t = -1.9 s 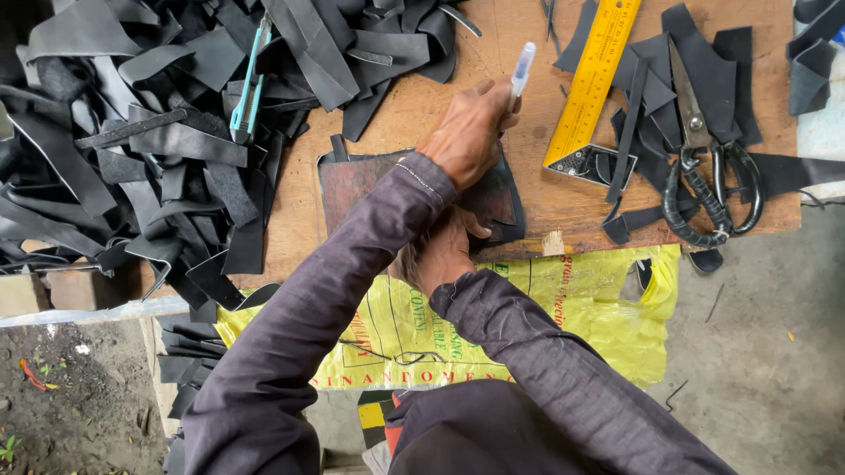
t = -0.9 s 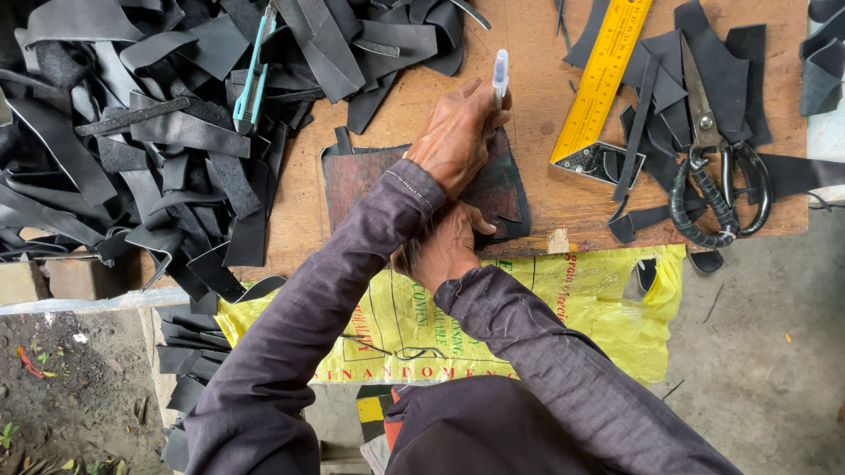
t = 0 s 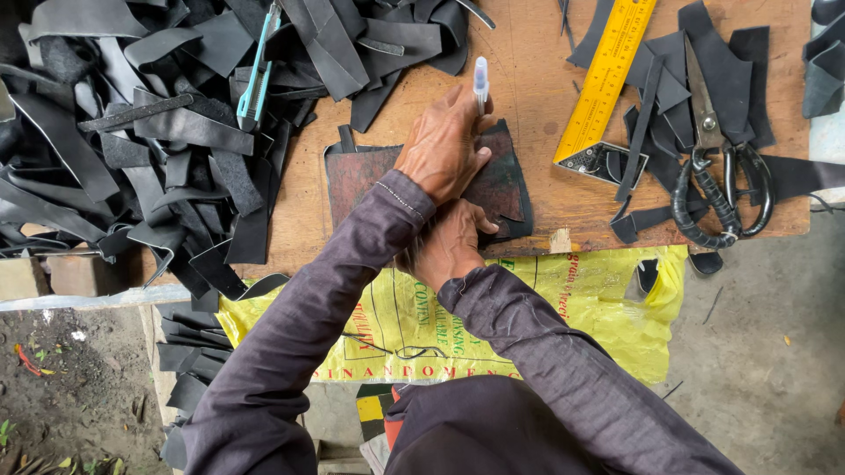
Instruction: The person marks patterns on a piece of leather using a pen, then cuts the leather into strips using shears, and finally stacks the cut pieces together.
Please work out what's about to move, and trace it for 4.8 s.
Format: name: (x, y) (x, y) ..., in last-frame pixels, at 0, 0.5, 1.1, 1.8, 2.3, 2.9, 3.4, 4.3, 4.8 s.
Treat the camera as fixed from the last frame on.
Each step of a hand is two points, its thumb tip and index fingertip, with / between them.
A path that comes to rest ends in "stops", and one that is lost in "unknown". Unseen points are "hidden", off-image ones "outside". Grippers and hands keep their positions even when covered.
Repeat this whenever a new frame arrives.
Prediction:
clear ballpoint pen: (481, 87) (484, 94) (397, 102) (368, 83) (351, 157) (423, 59) (443, 103) (428, 123) (423, 117)
left hand: (486, 152)/(485, 114) (489, 151)/(483, 113) (420, 128)/(418, 123) (396, 110)/(391, 107) (348, 177)/(344, 169) (441, 101)/(442, 111) (464, 123)/(463, 123) (455, 156)/(436, 149) (447, 154)/(431, 143)
right hand: (398, 235)/(422, 221) (398, 237)/(422, 215) (381, 250)/(423, 172) (374, 246)/(418, 168) (376, 248)/(417, 169) (375, 245)/(415, 170) (394, 253)/(416, 178) (390, 255)/(427, 175) (390, 255)/(427, 176)

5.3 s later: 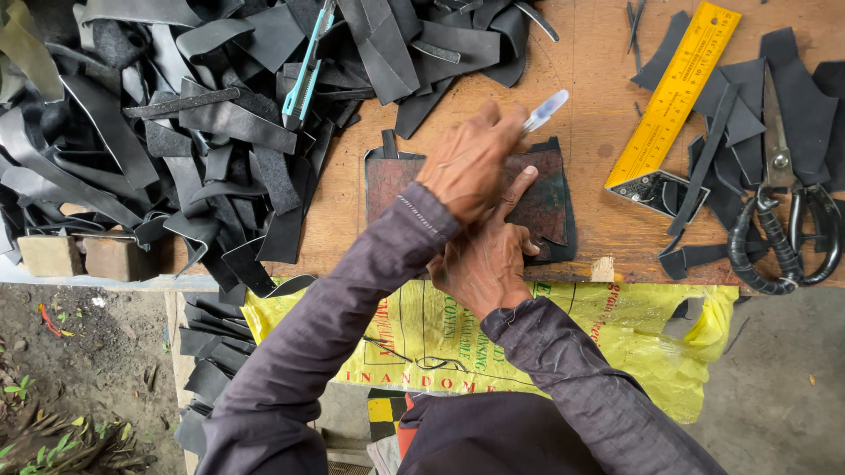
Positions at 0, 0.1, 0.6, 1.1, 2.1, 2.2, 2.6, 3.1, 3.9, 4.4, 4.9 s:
clear ballpoint pen: (536, 119) (547, 107) (518, 105) (455, 121) (342, 177) (341, 176) (354, 176) (364, 179) (361, 164) (345, 148) (381, 146)
left hand: (518, 156)/(513, 128) (532, 151)/(526, 124) (524, 138)/(519, 134) (456, 141)/(453, 136) (371, 200)/(368, 182) (371, 196)/(372, 181) (379, 201)/(377, 196) (385, 208)/(379, 208) (381, 190)/(378, 188) (370, 159)/(364, 152) (387, 162)/(384, 150)
right hand: (422, 252)/(456, 194) (425, 254)/(455, 200) (425, 248)/(457, 194) (410, 244)/(460, 167) (411, 262)/(405, 182) (411, 263)/(404, 183) (406, 265)/(404, 183) stops

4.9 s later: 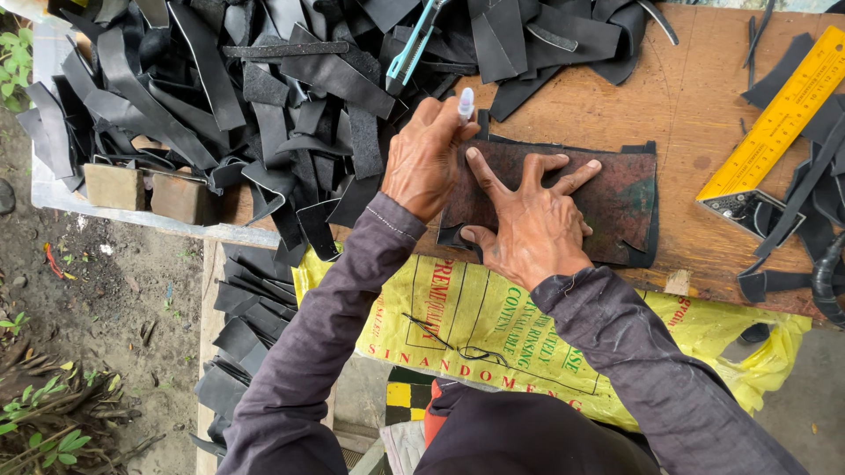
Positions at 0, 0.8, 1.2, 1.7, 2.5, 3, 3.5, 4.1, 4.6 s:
clear ballpoint pen: (465, 110) (464, 112) (455, 110) (459, 106) (484, 114) (581, 112) (522, 67) (472, 97) (570, 121)
left hand: (468, 127)/(468, 114) (472, 129)/(471, 117) (475, 129)/(470, 123) (474, 128)/(477, 115) (496, 134)/(490, 125) (553, 154)/(555, 124) (540, 109)/(540, 103) (494, 119)/(486, 113) (547, 151)/(546, 129)
right hand: (465, 237)/(472, 151) (463, 237)/(470, 152) (462, 237)/(469, 152) (464, 236)/(473, 149) (463, 235)/(479, 153) (474, 230)/(508, 196) (467, 233)/(495, 177) (465, 234)/(479, 146) (474, 232)/(504, 198)

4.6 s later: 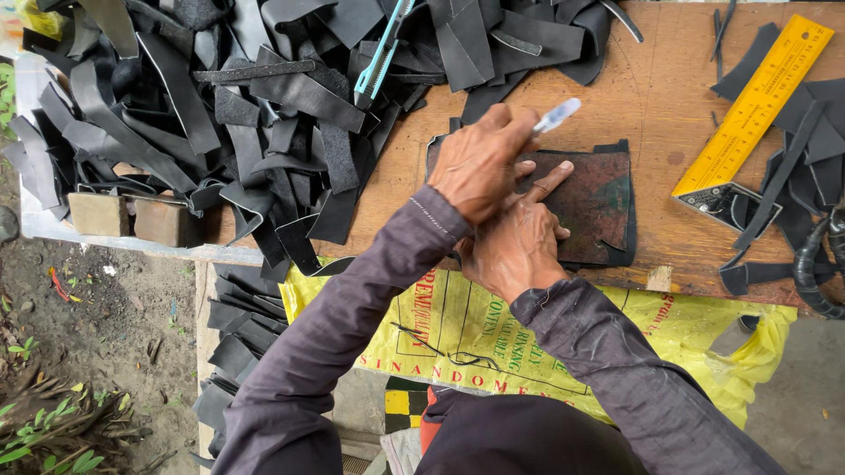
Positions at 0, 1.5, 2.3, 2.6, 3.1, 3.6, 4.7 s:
clear ballpoint pen: (547, 123) (355, 153) (385, 134) (388, 136) (408, 162) (432, 189) (418, 136)
left hand: (526, 154)/(523, 132) (396, 144)/(401, 135) (414, 149)/(417, 146) (417, 151)/(419, 145) (425, 161)/(422, 153) (432, 196)/(436, 186) (426, 149)/(430, 136)
right hand: (460, 237)/(489, 201) (454, 245)/(460, 164) (442, 236)/(451, 167) (448, 237)/(451, 161) (451, 235)/(456, 159) stops

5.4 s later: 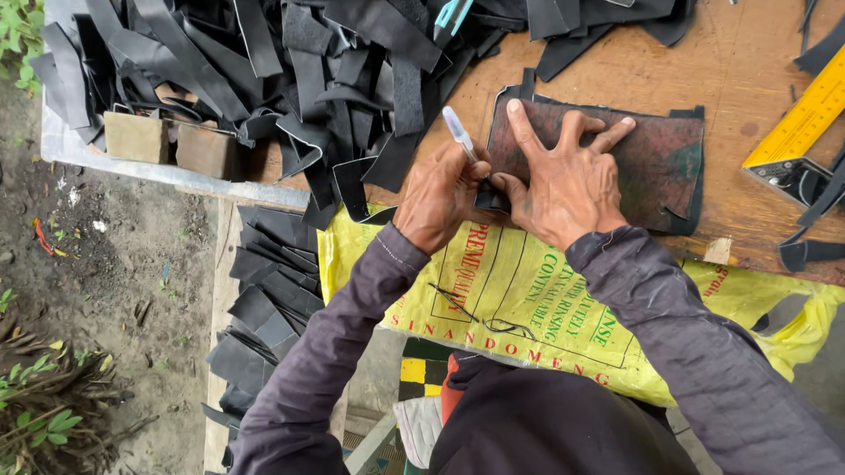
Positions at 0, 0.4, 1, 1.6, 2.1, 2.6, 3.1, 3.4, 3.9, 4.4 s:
clear ballpoint pen: (465, 142) (468, 131) (500, 152) (498, 156) (501, 165) (500, 166) (497, 158) (515, 154) (476, 155) (471, 143)
left hand: (475, 171)/(477, 160) (475, 168)/(471, 160) (485, 190)/(486, 165) (503, 216)/(503, 166) (505, 216)/(500, 170) (483, 202)/(487, 175) (480, 202)/(484, 172) (491, 193)/(490, 172) (494, 211)/(480, 158) (488, 189)/(471, 172)
right hand: (499, 188)/(515, 106) (497, 200)/(511, 107) (499, 205)/(507, 109) (498, 203)/(509, 115) (499, 202)/(511, 115) (504, 203)/(510, 117) (500, 204)/(508, 114) (501, 204)/(510, 115) (499, 207)/(509, 119) (499, 198)/(508, 117)

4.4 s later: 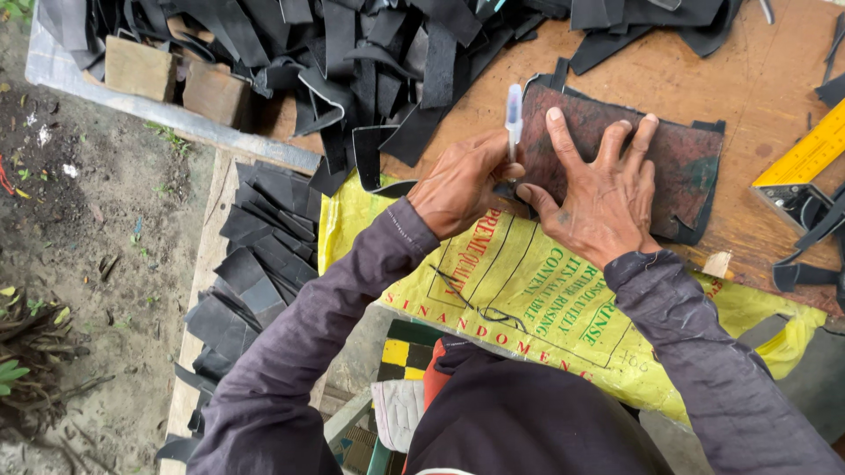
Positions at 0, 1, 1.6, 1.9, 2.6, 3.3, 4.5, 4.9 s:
clear ballpoint pen: (514, 128) (553, 148) (540, 143) (540, 143) (563, 154) (568, 160) (556, 147) (559, 160)
left hand: (519, 180)/(508, 158) (520, 185)/(526, 167) (506, 182)/(522, 163) (508, 184)/(523, 158) (533, 188)/(541, 170) (538, 188)/(544, 173) (547, 187)/(551, 174) (536, 194)/(554, 176)
right hand: (524, 192)/(553, 110) (530, 191)/(554, 114) (532, 193)/(554, 114) (532, 193)/(553, 116) (535, 192)/(555, 116) (548, 198)/(560, 126) (552, 200)/(566, 132) (563, 204)/(568, 138)

